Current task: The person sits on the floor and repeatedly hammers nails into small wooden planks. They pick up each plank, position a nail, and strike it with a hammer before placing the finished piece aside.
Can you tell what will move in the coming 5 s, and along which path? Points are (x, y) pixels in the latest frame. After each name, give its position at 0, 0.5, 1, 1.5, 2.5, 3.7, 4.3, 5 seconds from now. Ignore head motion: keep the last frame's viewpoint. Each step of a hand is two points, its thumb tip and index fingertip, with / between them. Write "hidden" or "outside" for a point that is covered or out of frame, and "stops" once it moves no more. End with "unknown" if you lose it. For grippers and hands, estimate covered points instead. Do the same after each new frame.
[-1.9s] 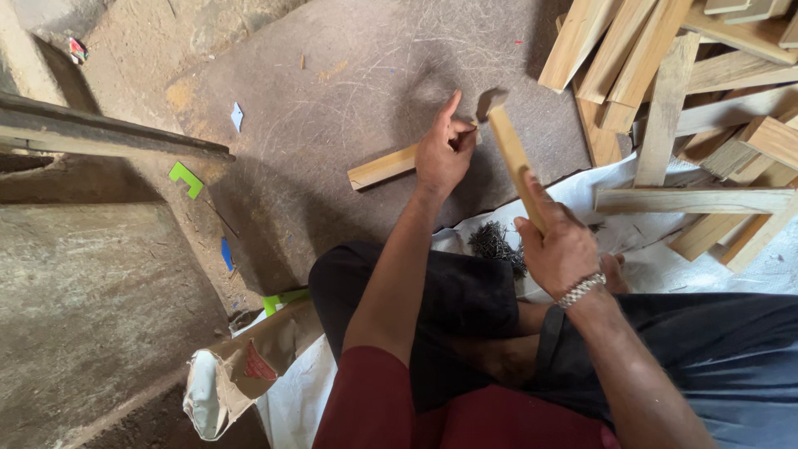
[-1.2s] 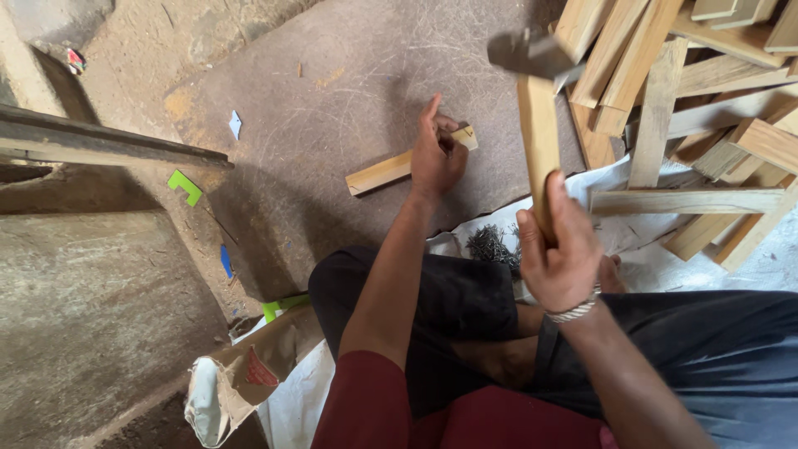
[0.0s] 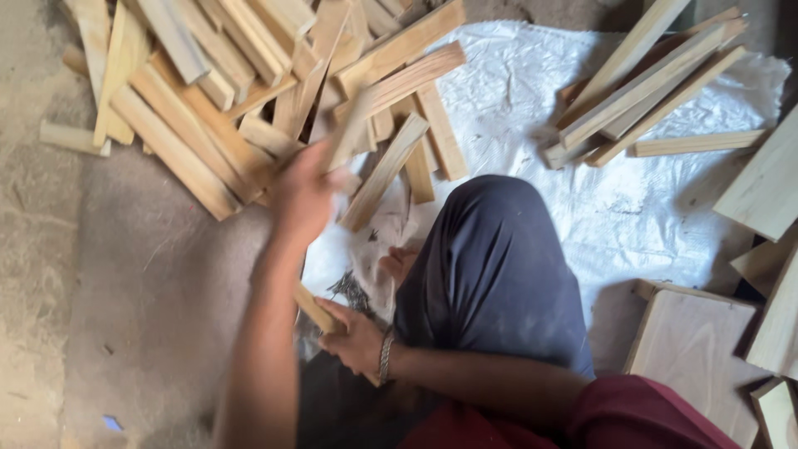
wooden-handled hammer: (317, 312) (306, 279) (305, 292) (326, 328) (259, 342) (307, 335) (306, 332) (230, 345)
pale wooden plank: (345, 135) (636, 72) (636, 72) hidden hidden hidden hidden hidden
pale wooden plank with orange streak: (384, 172) (384, 172) (406, 141) (223, 289) (194, 392) (185, 387) (174, 394) (177, 397)
left hand: (338, 174)/(329, 145) (438, 137)/(420, 110) (416, 153)/(404, 127) (192, 293)/(188, 270) (349, 357)/(347, 348) (214, 311)/(209, 305) (213, 315)/(205, 310) (226, 313)/(167, 317)
right hand: (323, 341)/(318, 301) (331, 355)/(319, 327) (327, 356)/(317, 330) (327, 352)/(319, 309) (288, 368)/(256, 331) (315, 352)/(312, 332) (314, 352)/(309, 321) (273, 374)/(243, 341)

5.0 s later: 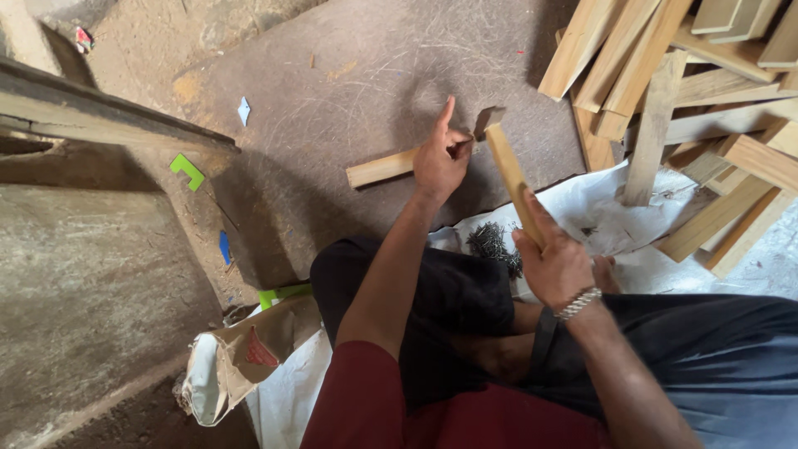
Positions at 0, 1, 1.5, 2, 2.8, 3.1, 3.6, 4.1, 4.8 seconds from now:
wooden-handled hammer: (512, 178) (503, 184) (533, 214) (534, 219) (531, 225) (525, 187) (519, 199) (533, 216) (551, 227)
pale wooden plank with orange streak: (407, 162) (408, 171) (408, 171) (364, 172) (412, 173) stops
left hand: (469, 145)/(445, 98) (461, 150)/(439, 105) (469, 154)/(459, 127) (323, 139)/(290, 133) (457, 167)/(440, 143) (505, 265)/(504, 248) (513, 265)/(513, 260) (516, 258)/(517, 253) (511, 258)/(513, 250)
right hand: (512, 234)/(529, 188) (508, 245)/(520, 204) (524, 266)/(545, 228) (522, 269)/(546, 231) (519, 276)/(542, 237) (518, 241)/(543, 200) (515, 248)/(538, 207) (528, 263)/(551, 222) (543, 261)/(557, 224)

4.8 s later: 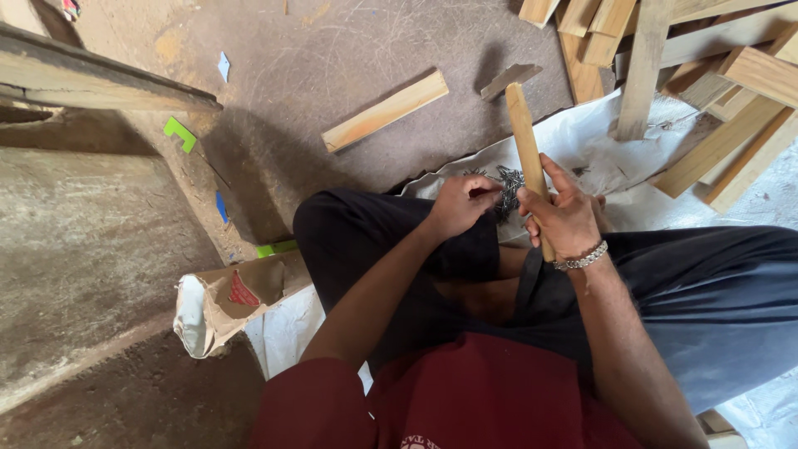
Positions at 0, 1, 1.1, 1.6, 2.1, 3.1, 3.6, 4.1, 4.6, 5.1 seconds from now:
wooden-handled hammer: (530, 160) (528, 150) (527, 152) (504, 126) (466, 94) (481, 129) (528, 164) (522, 111) (505, 134) (510, 119)
pale wooden plank with orange streak: (385, 111) (377, 105) (377, 106) (377, 107) (376, 107) (379, 119) (409, 95) outside outside outside
reddish-brown wooden plank: (762, 75) (762, 75) (762, 75) (762, 75) (762, 75) (762, 75) (762, 75) (762, 75) (783, 89) (761, 104)
small dark nail: (496, 188) (436, 71) (435, 71) (437, 75) (436, 74) (434, 87) hidden hidden hidden hidden
left hand: (495, 199)/(498, 191) (439, 70)/(439, 61) (438, 70)/(438, 61) (438, 77)/(438, 62) (436, 81)/(412, 35) (422, 94)/(396, 48) (397, 109)/(401, 85) outside (784, 93)/outside (786, 104)/(763, 109)
right hand: (520, 195)/(537, 157) (517, 194)/(541, 156) (517, 194)/(540, 156) (501, 181)/(525, 134) (479, 161)/(488, 113) (486, 187)/(499, 139) (543, 198)/(511, 195) (503, 194)/(509, 166) (483, 218)/(481, 187) (493, 196)/(498, 166)

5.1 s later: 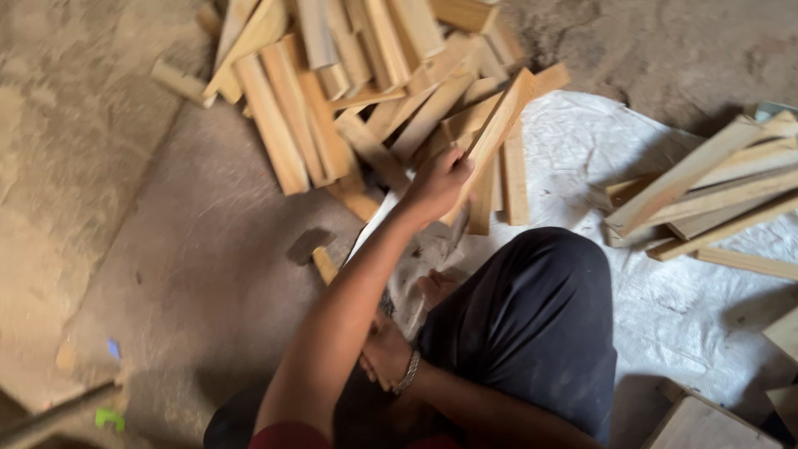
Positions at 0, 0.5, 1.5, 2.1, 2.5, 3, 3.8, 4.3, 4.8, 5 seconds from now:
wooden-handled hammer: (328, 271) (354, 312) (336, 307) (343, 321) (358, 312) (358, 309) (357, 303) (266, 304) (279, 294) (272, 299)
reddish-brown wooden plank: (486, 147) (258, 277) (245, 311) stops
small dark nail: hidden hidden hidden (334, 331) (302, 327) (257, 268) stops
left hand: (474, 162)/(472, 166) (251, 318)/(233, 303) (373, 347)/(373, 341) (333, 332)/(326, 330) (295, 338)/(292, 326) (257, 271)/(254, 264) (262, 265)/(254, 260) (263, 266)/(225, 257) (269, 266)/(224, 253) (270, 266)/(224, 252)
right hand: (349, 338)/(347, 305) (354, 342)/(362, 302) (354, 351)/(361, 303) (348, 359)/(354, 309) (362, 350)/(369, 301) (361, 348)/(368, 297) (362, 346)/(371, 297) (300, 344)/(281, 310) (315, 337)/(298, 299) (308, 337)/(281, 302)

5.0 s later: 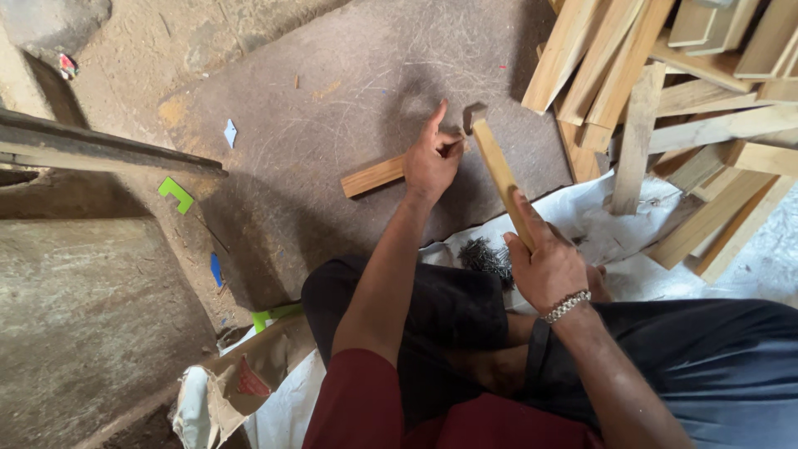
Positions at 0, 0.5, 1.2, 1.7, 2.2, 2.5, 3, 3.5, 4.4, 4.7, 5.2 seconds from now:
wooden-handled hammer: (503, 181) (501, 180) (498, 188) (501, 209) (531, 247) (531, 239) (514, 190) (503, 194) (551, 217) stops
reddish-brown wooden plank: (400, 168) (401, 170) (401, 169) (388, 171) (430, 151) (414, 172) stops
small dark nail: hidden hidden hidden hidden hidden hidden hidden hidden (490, 228) (483, 224) (462, 138)
left hand: (462, 147)/(440, 103) (461, 148)/(436, 102) (446, 151)/(429, 105) (445, 147)/(433, 113) (433, 124)/(405, 100) (369, 176)/(353, 175) (503, 292)/(501, 272) (504, 275)/(507, 262) (485, 229)/(482, 224) (482, 224)/(486, 211) (459, 137)/(462, 131)
right hand: (506, 238)/(517, 190) (508, 238)/(518, 193) (505, 246)/(514, 201) (506, 272)/(520, 228) (521, 291)/(545, 252) (515, 287)/(539, 247) (507, 246)/(532, 199) (500, 250)/(521, 205) (542, 269)/(568, 225) (543, 271)/(568, 227) (538, 266)/(563, 224)

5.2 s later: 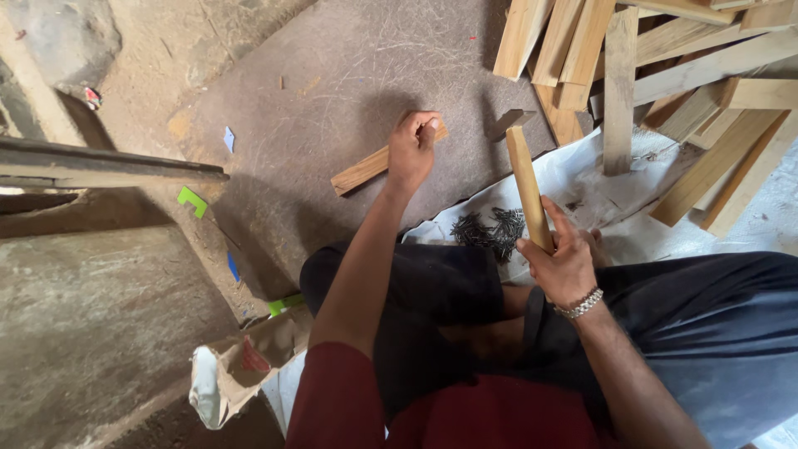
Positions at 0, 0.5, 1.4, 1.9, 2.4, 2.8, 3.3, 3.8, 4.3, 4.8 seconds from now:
wooden-handled hammer: (529, 190) (529, 190) (461, 151) (458, 148) (459, 175) (508, 220) (535, 186) (525, 182) (508, 187) (512, 213)
reddish-brown wooden plank: (384, 160) (384, 156) (377, 160) (378, 161) (380, 167) (389, 154) (697, 65) outside stops
light yellow wooden plank: (753, 178) (753, 178) (753, 178) (753, 178) (753, 178) (753, 178) (753, 178) (753, 178) (790, 140) (693, 137)
small dark nail: (436, 121) (437, 121) (433, 123) (432, 125) (432, 138) hidden hidden hidden hidden hidden
left hand: (434, 121)/(436, 115) (435, 120)/(437, 109) (435, 128)/(407, 88) (433, 131)/(401, 88) (424, 138)/(397, 97) (426, 145)/(409, 116) (638, 118)/(645, 98) outside (748, 197)/(793, 163) (647, 147)/(659, 148)
right hand: (520, 243)/(545, 197) (517, 242)/(542, 196) (470, 206)/(477, 163) (471, 204)/(477, 160) (467, 229)/(476, 185) (507, 257)/(491, 255) (520, 235)/(535, 200) (496, 258)/(502, 228) (487, 257)/(491, 231) (504, 240)/(517, 206)

